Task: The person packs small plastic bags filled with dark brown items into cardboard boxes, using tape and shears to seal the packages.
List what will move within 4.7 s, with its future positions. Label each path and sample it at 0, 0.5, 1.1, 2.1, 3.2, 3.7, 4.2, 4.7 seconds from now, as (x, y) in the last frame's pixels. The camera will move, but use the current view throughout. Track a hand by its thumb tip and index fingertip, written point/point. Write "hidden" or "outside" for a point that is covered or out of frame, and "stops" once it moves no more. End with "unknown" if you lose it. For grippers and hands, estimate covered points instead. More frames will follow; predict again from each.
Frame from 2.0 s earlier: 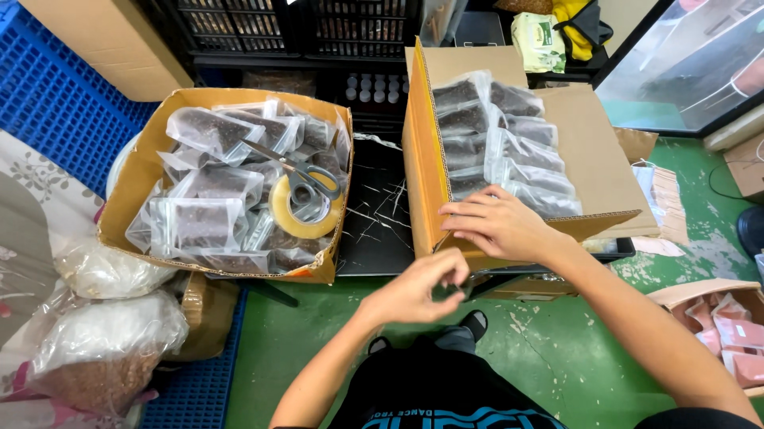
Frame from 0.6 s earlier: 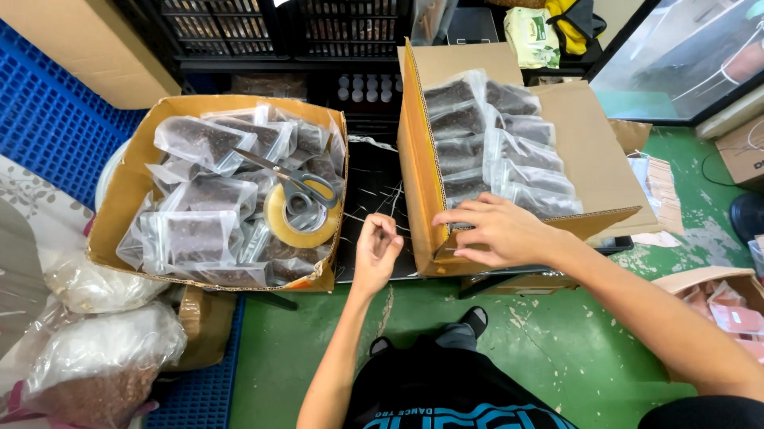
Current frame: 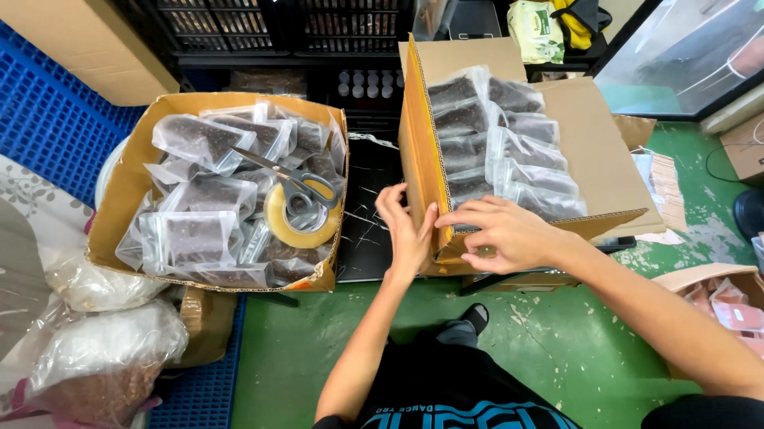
roll of clear packing tape: (302, 213) (302, 213) (302, 213) (302, 213) (296, 210) (304, 205) (300, 200) (318, 203)
strip of clear tape: (427, 226) (450, 247) (453, 237) (453, 237) hidden hidden hidden hidden
left hand: (434, 206)/(412, 188) (478, 271)/(438, 209) (480, 239)/(432, 185) (476, 237)/(443, 181) (344, 329)/(336, 312) (246, 257)/(251, 238) (253, 217)/(247, 182) (276, 235)/(255, 198)
right hand: (462, 255)/(484, 254) (474, 259)/(487, 256) (494, 237)/(506, 221) (482, 237)/(500, 233) (285, 257)/(292, 235) (308, 248)/(334, 228) (305, 256)/(333, 255) (327, 250)/(337, 258)

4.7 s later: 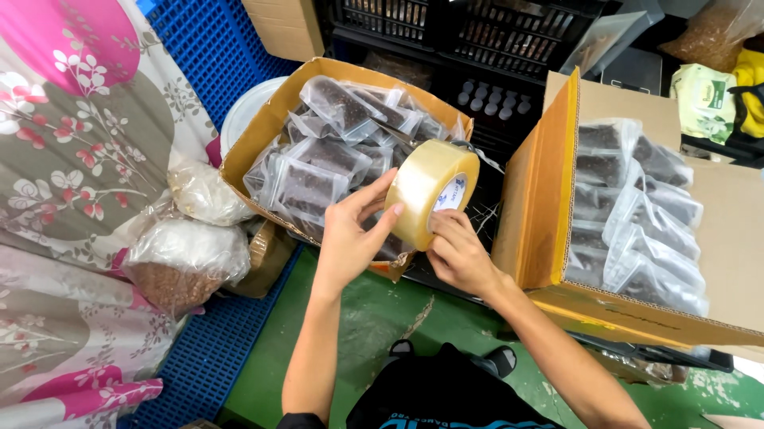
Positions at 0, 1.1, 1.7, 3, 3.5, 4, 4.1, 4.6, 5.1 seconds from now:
roll of clear packing tape: (433, 194) (418, 235) (392, 271) (384, 193) (386, 209) (381, 203) (377, 208) (372, 205) (365, 207)
gray-handled scissors: (400, 138) (400, 138) (400, 138) (400, 138) (400, 138) (400, 138) (400, 138) (416, 154) (449, 191)
left hand: (401, 208)/(396, 170) (389, 209)/(390, 214) (378, 180)/(384, 187) (332, 127)/(333, 129) (333, 177)/(326, 165) (357, 149)/(352, 142) (358, 145)/(353, 140) (346, 127)/(346, 129) (330, 126)/(323, 132)
right hand: (426, 240)/(433, 250) (423, 287)/(431, 295) (404, 324)/(413, 326) (372, 213)/(377, 165) (385, 217)/(384, 176) (375, 189)/(386, 171) (395, 174)/(398, 159) (444, 168)/(446, 149) (475, 219)/(462, 160)

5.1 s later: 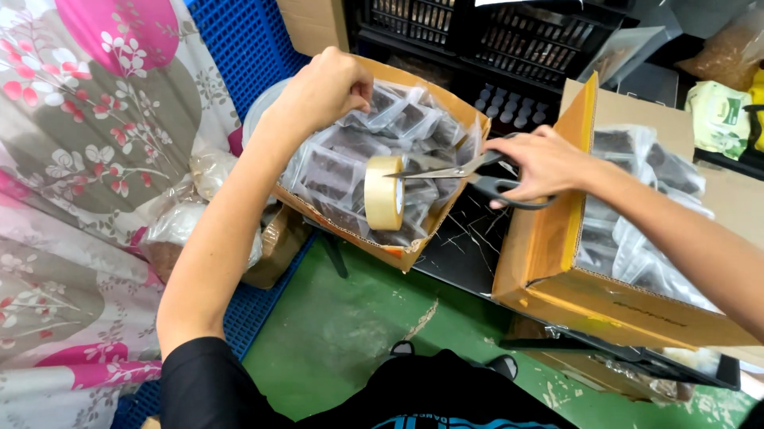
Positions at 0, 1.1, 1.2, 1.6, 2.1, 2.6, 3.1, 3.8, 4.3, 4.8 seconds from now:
roll of clear packing tape: (384, 193) (425, 198) stops
gray-handled scissors: (472, 174) (451, 152) stops
cardboard box with flaps, neatly packed with bags: (624, 224) (624, 224) (624, 224) (624, 224) (624, 224) (648, 235) (644, 228) (649, 229) (710, 245) (693, 239)
strip of clear tape: hidden (407, 97) (452, 114) (647, 271) (757, 396) outside outside outside outside (757, 340)
left hand: (363, 107)/(356, 111) (387, 77)/(378, 75) (426, 89)/(415, 88) (596, 240)/(599, 233) (716, 378)/(718, 376) (707, 351)/(710, 354) (732, 385)/(733, 387) (725, 367)/(723, 368) (708, 348)/(709, 350) (715, 322)/(713, 325)
right hand: (494, 206)/(483, 151) (431, 166)/(425, 121) (446, 165)/(443, 137) (659, 291)/(652, 294) (763, 411)/(761, 415) outside outside (746, 299)/(755, 299) outside (725, 326)/(720, 317)

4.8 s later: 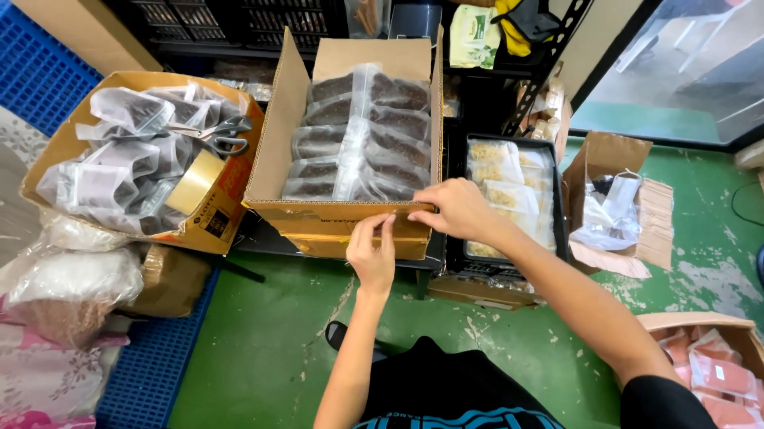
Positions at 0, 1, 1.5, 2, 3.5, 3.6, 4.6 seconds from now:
roll of clear packing tape: (195, 182) (195, 182) (195, 182) (195, 182) (120, 161) (121, 161) (67, 144)
cardboard box with flaps, neatly packed with bags: (355, 149) (352, 149) (349, 150) (351, 144) (333, 145) stops
left hand: (390, 213)/(388, 216) (384, 220)/(389, 205) (388, 220)/(399, 195) (368, 202)/(373, 190) (89, 194)/(113, 161) (84, 197)/(110, 162) (11, 148)/(9, 142)
right hand: (412, 214)/(416, 209) (412, 218)/(405, 193) (420, 220)/(410, 196) (430, 198)/(404, 166) (115, 115)/(94, 89) (121, 137)/(87, 98) (95, 156)/(63, 125)

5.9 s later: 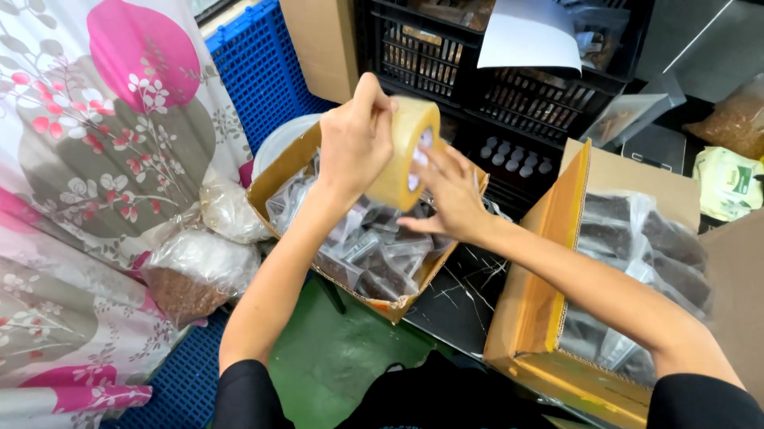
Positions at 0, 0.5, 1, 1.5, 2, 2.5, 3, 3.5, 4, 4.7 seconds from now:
roll of clear packing tape: (403, 153) (410, 194) (393, 236) (384, 241) (379, 242) (379, 242) (420, 245) stops
gray-handled scissors: (445, 203) (445, 203) (445, 203) (441, 197) (483, 179) (464, 203) (424, 216) (421, 204) stops
cardboard box with flaps, neatly packed with bags: (615, 286) (615, 286) (615, 286) (615, 286) (615, 286) (615, 286) (615, 286) (615, 286) (615, 286) (633, 275)
strip of clear tape: hidden hidden hidden hidden hidden hidden (329, 132) (388, 99) (501, 91) (541, 123)
left hand: (384, 101)/(382, 112) (372, 81)/(368, 92) (398, 132)/(403, 92) (385, 138)/(390, 128) (352, 127)/(353, 123) (347, 124)/(348, 125) (315, 100)/(322, 100) (390, 65)/(389, 65) (499, 75)/(499, 75) (549, 99)/(552, 102)
right hand: (395, 221)/(410, 165) (398, 197)/(399, 180) (418, 215)/(414, 218) (467, 221)/(456, 196) (491, 212)/(481, 180) (482, 239)/(469, 199) (444, 231)/(437, 208) (451, 213)/(453, 206) (600, 123)/(596, 126) (585, 135)/(576, 133)

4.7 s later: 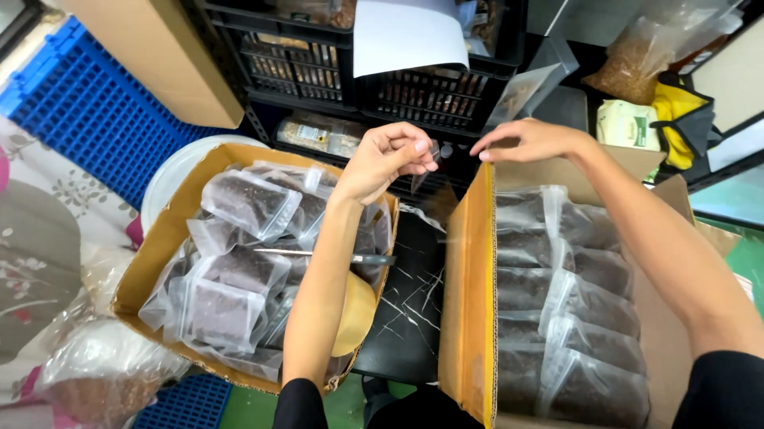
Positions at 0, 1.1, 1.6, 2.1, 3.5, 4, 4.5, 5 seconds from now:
cardboard box with flaps, neatly packed with bags: (555, 296) (562, 297) (559, 295) (559, 293) (564, 277) (566, 278) (567, 283) (565, 284)
strip of clear tape: (424, 170) (480, 140) (452, 125) (445, 150) (472, 137) (468, 130) (475, 132) (508, 129)
left hand: (425, 143)/(431, 142) (471, 115)/(473, 116) (444, 110)/(444, 109) (433, 118)/(434, 119) (453, 111)/(457, 109) (445, 121)/(442, 116) (457, 128)/(441, 120) (491, 115)/(510, 98)
right hand: (478, 159)/(471, 151) (484, 155)/(479, 150) (473, 188)/(475, 166) (472, 185)/(476, 166) (475, 161)/(478, 163) (478, 153)/(480, 159) (494, 144)/(487, 143) (517, 140)/(499, 125)

